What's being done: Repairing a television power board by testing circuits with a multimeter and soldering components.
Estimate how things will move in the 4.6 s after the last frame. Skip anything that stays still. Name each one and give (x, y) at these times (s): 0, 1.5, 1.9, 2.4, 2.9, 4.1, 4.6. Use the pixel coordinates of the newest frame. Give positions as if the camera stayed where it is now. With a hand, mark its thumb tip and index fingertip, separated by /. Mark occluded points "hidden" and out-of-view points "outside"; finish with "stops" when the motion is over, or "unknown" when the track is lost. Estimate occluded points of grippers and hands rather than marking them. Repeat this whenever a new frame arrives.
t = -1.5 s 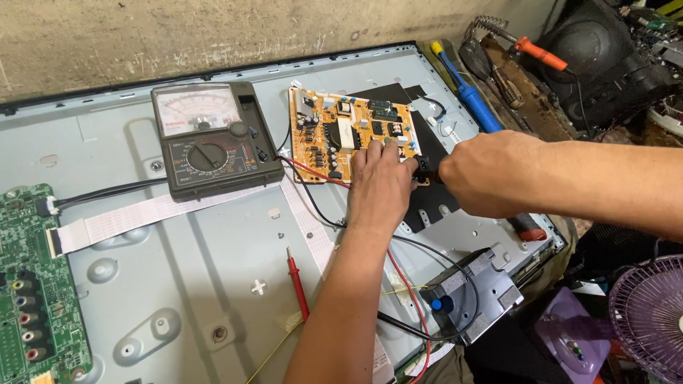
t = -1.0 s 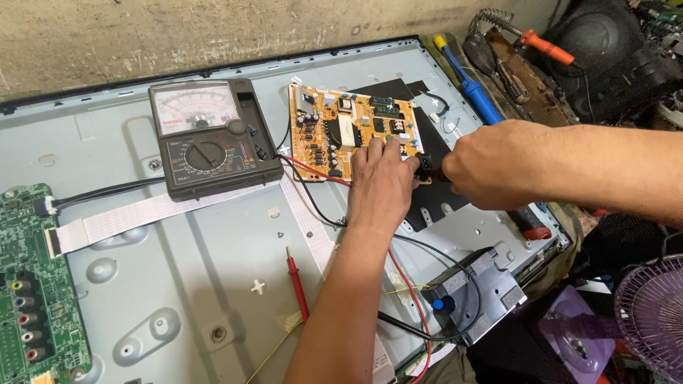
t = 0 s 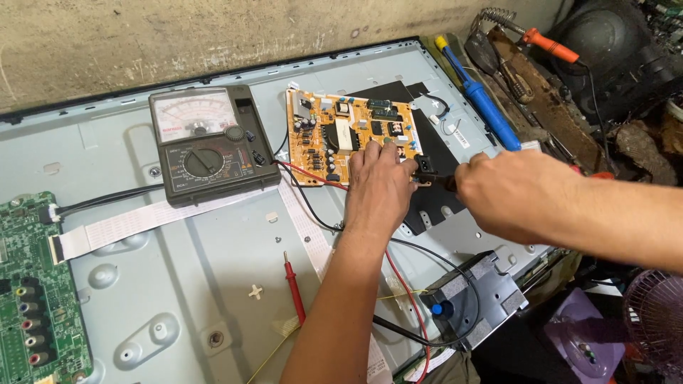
pliers with dark red handles: (446, 182) (458, 197) (458, 201) (464, 191) (462, 190) (455, 186) (456, 187)
left hand: (414, 185)/(412, 170) (415, 187)/(407, 154) (416, 185)/(418, 159) (415, 186)/(415, 167) (414, 184)/(416, 166) (400, 179)/(412, 164) (410, 179)/(416, 163)
right hand: (485, 187)/(482, 187) (493, 215)/(492, 215) (489, 216)/(489, 219) (479, 207)/(489, 200) (472, 209)/(490, 197) (479, 203)/(491, 202) (494, 196)/(489, 195)

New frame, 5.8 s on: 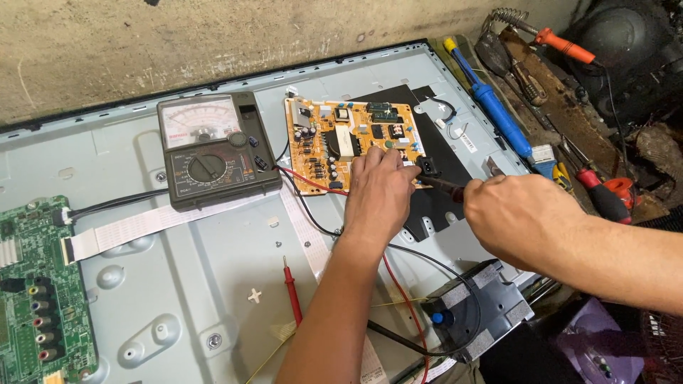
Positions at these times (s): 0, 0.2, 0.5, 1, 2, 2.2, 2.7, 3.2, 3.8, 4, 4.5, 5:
TV power board (orange top, green underside): (352, 146) (352, 146) (352, 147) (352, 146) (371, 144) (379, 141) (372, 144) (462, 88) (430, 150) stops
pliers with dark red handles: (454, 191) (450, 191) (452, 192) (455, 196) (506, 146) (509, 148) (516, 151) stops
left hand: (412, 185)/(419, 168) (410, 184)/(418, 167) (406, 183)/(416, 167) (399, 186)/(417, 168) (419, 184)/(419, 160) (424, 184)/(425, 160) (430, 182)/(433, 159) (448, 130)/(421, 113) (370, 113)/(333, 108) (368, 115)/(362, 106) (375, 112)/(387, 109) (372, 110)/(390, 103)
right hand: (488, 205)/(490, 206) (482, 200)/(485, 205) (484, 199)/(491, 209) (488, 204)/(497, 218) (509, 153)/(532, 154) (502, 127)/(508, 135) (411, 106)/(407, 101) (507, 10)/(503, 9) (476, 59)/(484, 55) stops

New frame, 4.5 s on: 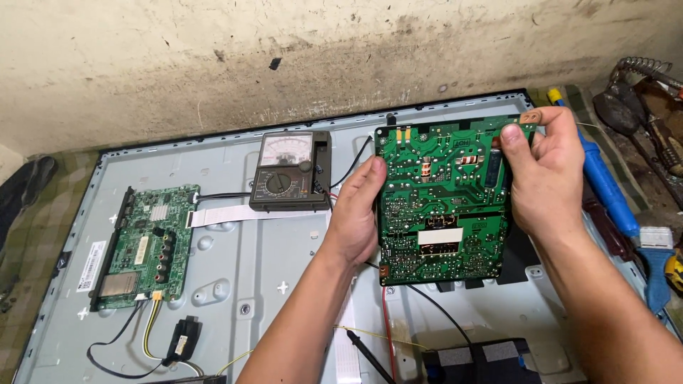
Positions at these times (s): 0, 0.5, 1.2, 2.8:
TV power board (orange top, green underside): (443, 203) (444, 203) (440, 205) (445, 233)
left hand: (382, 163)/(401, 161) (382, 161)/(404, 156) (374, 159)/(405, 150) (403, 196)/(389, 198)
right hand: (506, 127)/(526, 123) (507, 127)/(524, 123) (508, 132)/(530, 128) outside

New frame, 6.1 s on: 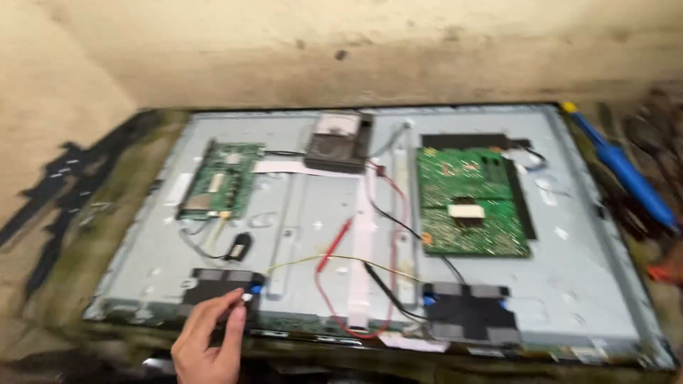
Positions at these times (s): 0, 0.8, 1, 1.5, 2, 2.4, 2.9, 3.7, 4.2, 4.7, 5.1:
orange soldering iron: hidden outside outside outside outside (649, 241) outside outside outside outside outside
orange solder spool: hidden hidden hidden outside (632, 224) (581, 225) (537, 220) (584, 245) (659, 260) (618, 253) (652, 268)
left hand: (235, 309)/(236, 296) (337, 288)/(330, 260) (357, 292)/(351, 259) (445, 277)/(445, 254) (617, 246)/(617, 219) (594, 247)/(586, 225) (549, 241)/(544, 219) (601, 266)/(581, 242) (671, 259)/(645, 251) (613, 231)/(620, 247) (658, 255)/(646, 249)

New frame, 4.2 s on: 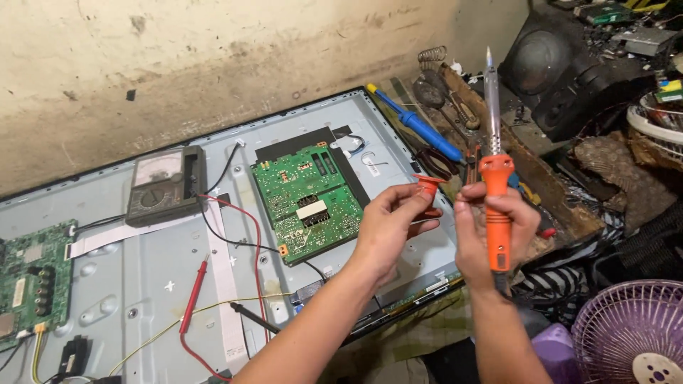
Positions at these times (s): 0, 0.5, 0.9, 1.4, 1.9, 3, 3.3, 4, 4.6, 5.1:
orange soldering iron: (496, 187) (457, 195) (456, 185) (463, 192) (432, 177) (397, 147) (411, 119) (377, 150) (374, 152) (387, 154)
orange solder spool: (427, 195) (403, 201) (410, 208) (412, 202) (382, 212) hidden hidden hidden hidden hidden
small yellow solder spool: hidden hidden hidden hidden hidden (279, 187) (249, 185) (242, 189) (243, 189) (258, 193)
left hand: (428, 193)/(422, 191) (392, 186)/(405, 195) (407, 198)/(404, 194) (413, 198)/(404, 192) (378, 213)/(373, 201) (282, 194)/(281, 191) (255, 179)/(255, 180) (245, 186)/(243, 180) (245, 185)/(242, 180) (262, 184)/(260, 181)
right hand: (463, 194)/(499, 196) (430, 210)/(452, 205) (421, 218)/(454, 198) (442, 209)/(476, 204) (412, 197)/(429, 185) (381, 156)/(390, 151) (421, 112)/(410, 108) (387, 145)/(381, 145) (387, 148)/(377, 146) (395, 145)/(392, 149)

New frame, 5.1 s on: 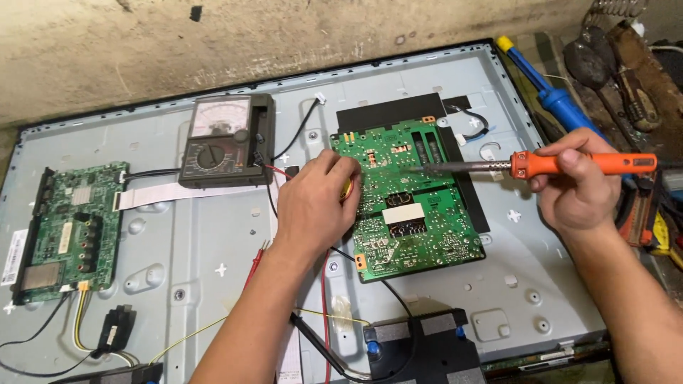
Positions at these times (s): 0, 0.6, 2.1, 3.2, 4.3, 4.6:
orange soldering iron: (542, 164) (551, 144) (459, 144) (456, 147) (485, 133) (480, 133)
small yellow solder spool: (348, 189) (320, 172) (318, 170) (321, 170) (329, 147) (337, 147)
left hand: (355, 177)/(353, 173) (329, 160)/(324, 161) (320, 166)/(314, 161) (323, 168)/(318, 161) (336, 152)/(326, 132) (341, 157)/(331, 130)
right hand: (566, 155)/(549, 157) (582, 142)/(563, 137) (474, 143)/(460, 133) (470, 147)/(456, 135) (505, 121)/(488, 122) (500, 123)/(483, 124)

